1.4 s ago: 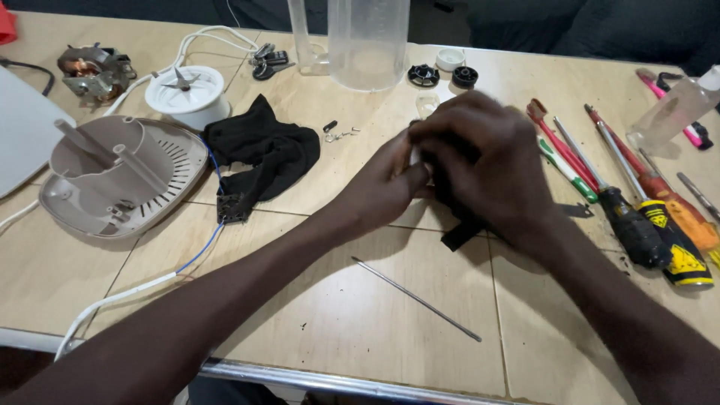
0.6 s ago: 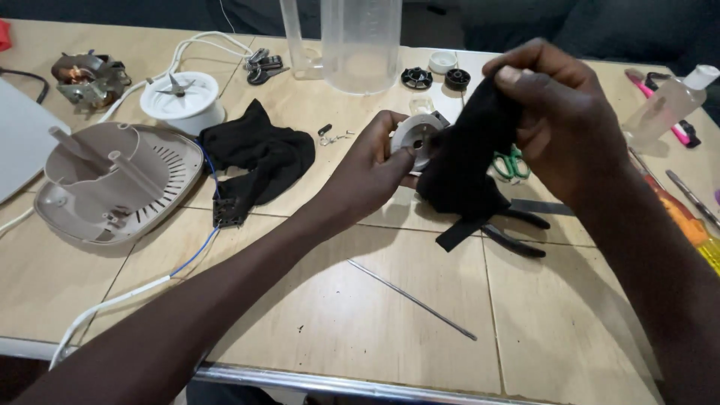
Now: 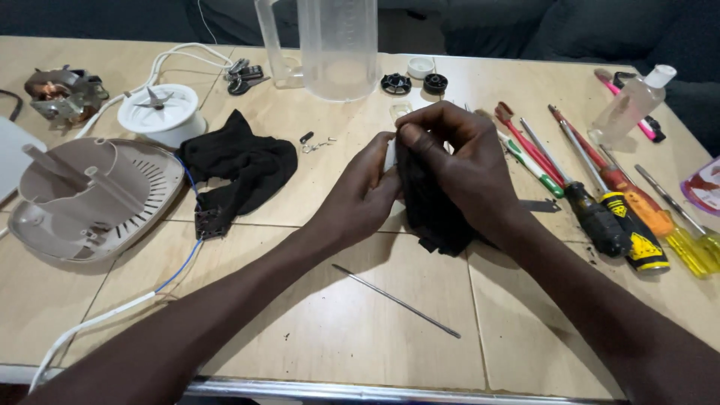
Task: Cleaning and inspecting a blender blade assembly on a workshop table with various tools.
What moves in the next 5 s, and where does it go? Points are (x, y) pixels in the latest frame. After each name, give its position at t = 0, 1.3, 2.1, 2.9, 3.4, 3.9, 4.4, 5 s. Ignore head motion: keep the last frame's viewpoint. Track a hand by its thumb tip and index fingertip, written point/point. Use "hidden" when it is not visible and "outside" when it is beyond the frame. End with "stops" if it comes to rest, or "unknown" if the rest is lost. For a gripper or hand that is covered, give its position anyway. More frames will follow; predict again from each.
round white plastic disc: (390, 156) (391, 160) (389, 159) (393, 160) (396, 153) (395, 150) (382, 138) (375, 131)
black cleaning cloth: (433, 202) (434, 208) (429, 214) (430, 214) (446, 179) (439, 188) (431, 196) (437, 182)
left hand: (399, 168)/(415, 161) (403, 167)/(396, 175) (397, 167)/(392, 169) (397, 171)/(387, 176) (402, 151)/(394, 157) (404, 148)/(400, 150) (389, 134)/(389, 135) (377, 126)/(379, 114)
right hand: (403, 130)/(398, 129) (412, 148)/(407, 151) (407, 146)/(402, 144) (411, 148)/(405, 145) (463, 100)/(446, 102) (424, 126)/(434, 120) (410, 138)/(417, 136) (433, 115)/(442, 116)

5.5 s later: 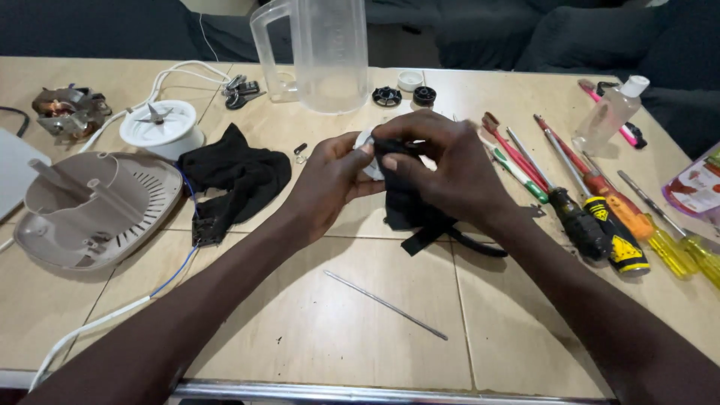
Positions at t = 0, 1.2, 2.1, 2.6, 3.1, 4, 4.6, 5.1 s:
round white plastic disc: (368, 154) (370, 135) (373, 141) (372, 154) (368, 145) (353, 158) (360, 132) (361, 139)
black cleaning cloth: (411, 197) (436, 158) (419, 206) (425, 212) (409, 196) (390, 201) (404, 181) (405, 191)
left hand: (373, 146)/(392, 142) (357, 137)/(372, 121) (367, 138)/(383, 127) (369, 147)/(386, 139) (362, 141)/(374, 132) (358, 130)/(364, 130) (346, 112)/(345, 117) (350, 123)/(357, 121)
right hand: (387, 159)/(377, 133) (447, 99)/(442, 75) (389, 165)/(392, 155) (381, 180)/(378, 175) (382, 146)/(383, 125) (392, 162)/(352, 144) (389, 132)/(385, 119) (391, 141)/(385, 132)

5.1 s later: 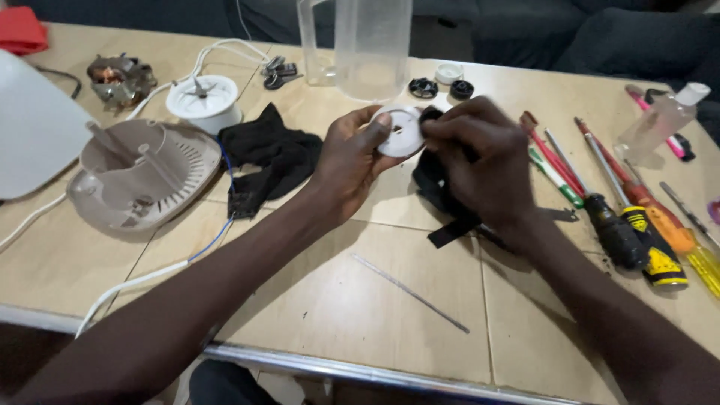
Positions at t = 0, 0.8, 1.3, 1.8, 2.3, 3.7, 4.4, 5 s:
round white plastic disc: (397, 130) (400, 126) (407, 127) (417, 146) (397, 130) (426, 184) (393, 145) (412, 145)
black cleaning cloth: (439, 186) (432, 190) (453, 166) (446, 191) (453, 177) (455, 189) (443, 188) (438, 196)
left hand: (389, 114)/(395, 113) (391, 122)/(406, 98) (409, 131)/(415, 103) (418, 163)/(429, 116) (383, 132)/(398, 114) (397, 109)/(428, 148) (402, 135)/(413, 128) (418, 134)/(423, 123)
right hand: (430, 134)/(425, 125) (428, 137)/(419, 122) (456, 113)/(455, 88) (435, 142)/(431, 127) (459, 126)/(459, 117) (472, 116)/(471, 109) (472, 127)/(466, 134) (438, 135)/(446, 129)

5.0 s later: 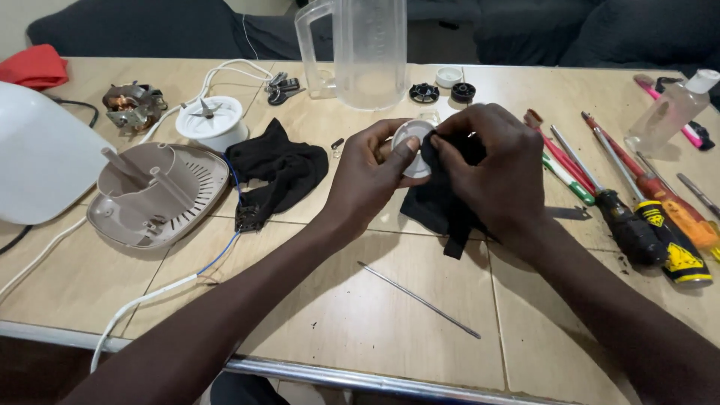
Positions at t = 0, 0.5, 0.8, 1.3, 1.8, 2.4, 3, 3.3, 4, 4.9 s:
round white plastic disc: (414, 151) (414, 152) (417, 158) (419, 167) (418, 163) (420, 164) (412, 165) (412, 168) (416, 160) (409, 156)
black cleaning cloth: (442, 200) (443, 202) (437, 208) (436, 215) (433, 213) (436, 212) (440, 215) (441, 215) (446, 202) (437, 212)
left hand: (418, 139)/(424, 128) (412, 148)/(420, 126) (419, 154)/(429, 134) (419, 158)/(432, 135) (419, 158)/(430, 132) (424, 161)/(435, 131) (417, 169)/(442, 133) (423, 168)/(449, 137) (426, 176)/(442, 144) (416, 167)/(422, 135)
right hand: (439, 140)/(446, 133) (431, 152)/(438, 128) (430, 147)/(437, 135) (433, 155)/(424, 147) (435, 156)/(429, 150) (427, 152)/(420, 140) (415, 165)/(424, 141) (416, 169)/(428, 141) (430, 145)/(444, 131) (422, 153)/(435, 140)

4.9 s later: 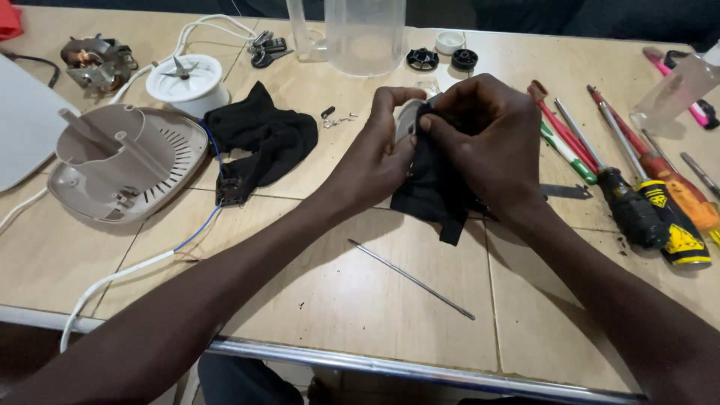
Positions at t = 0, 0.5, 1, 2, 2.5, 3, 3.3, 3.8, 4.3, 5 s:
round white plastic disc: (406, 121) (412, 132) (406, 120) (412, 114) (423, 126) (417, 112) (427, 121) (409, 102) (414, 100) (415, 97)
left hand: (414, 133)/(421, 98) (421, 151)/(432, 109) (419, 153)/(422, 97) (430, 144)/(430, 93) (444, 158)/(446, 99) (436, 133)/(433, 78) (443, 153)/(454, 107) (424, 128)/(425, 74) (425, 124)/(434, 87) (420, 111)/(442, 99)
right hand: (421, 118)/(436, 103) (427, 122)/(422, 103) (412, 140)/(405, 121) (420, 117)/(420, 105) (431, 109)/(429, 94) (422, 125)/(427, 112) (431, 112)/(436, 97) (410, 124)/(417, 115) (411, 120)/(422, 108) (415, 115)/(435, 99)

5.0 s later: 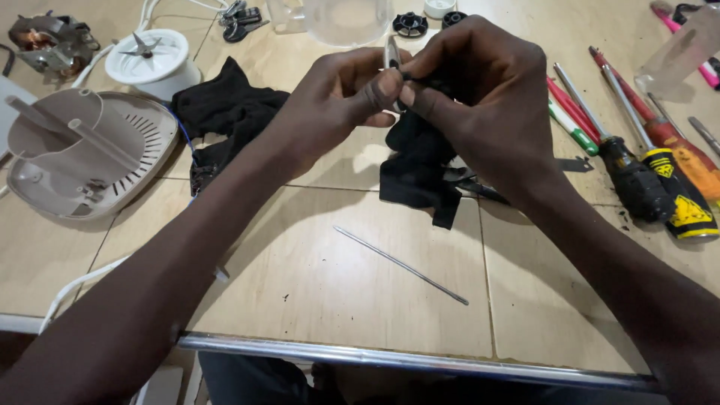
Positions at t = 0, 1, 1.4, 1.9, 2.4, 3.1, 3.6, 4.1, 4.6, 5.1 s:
round white plastic disc: (393, 65) (394, 69) (387, 65) (385, 50) (380, 76) (394, 98) (397, 105) (383, 88) (375, 85) (372, 75)
black cleaning cloth: (421, 161) (418, 160) (417, 161) (413, 150) (416, 154) (419, 161) (424, 166) (421, 150) (417, 147) (414, 148)
left hand: (396, 80)/(425, 67) (407, 101)/(414, 53) (404, 96)/(405, 51) (393, 73)/(410, 51) (379, 61)/(397, 79) (406, 83)/(406, 97) (394, 67)/(410, 99) (413, 95)/(391, 87) (408, 75)/(385, 83) (404, 84)/(395, 68)
right hand: (395, 86)/(415, 66) (403, 87)/(411, 71) (382, 93)/(407, 77) (402, 77)/(403, 51) (397, 83)/(413, 69) (409, 67)/(419, 79) (394, 80)/(424, 83) (400, 81)/(412, 71) (413, 66)/(405, 63) (407, 74)/(409, 49)

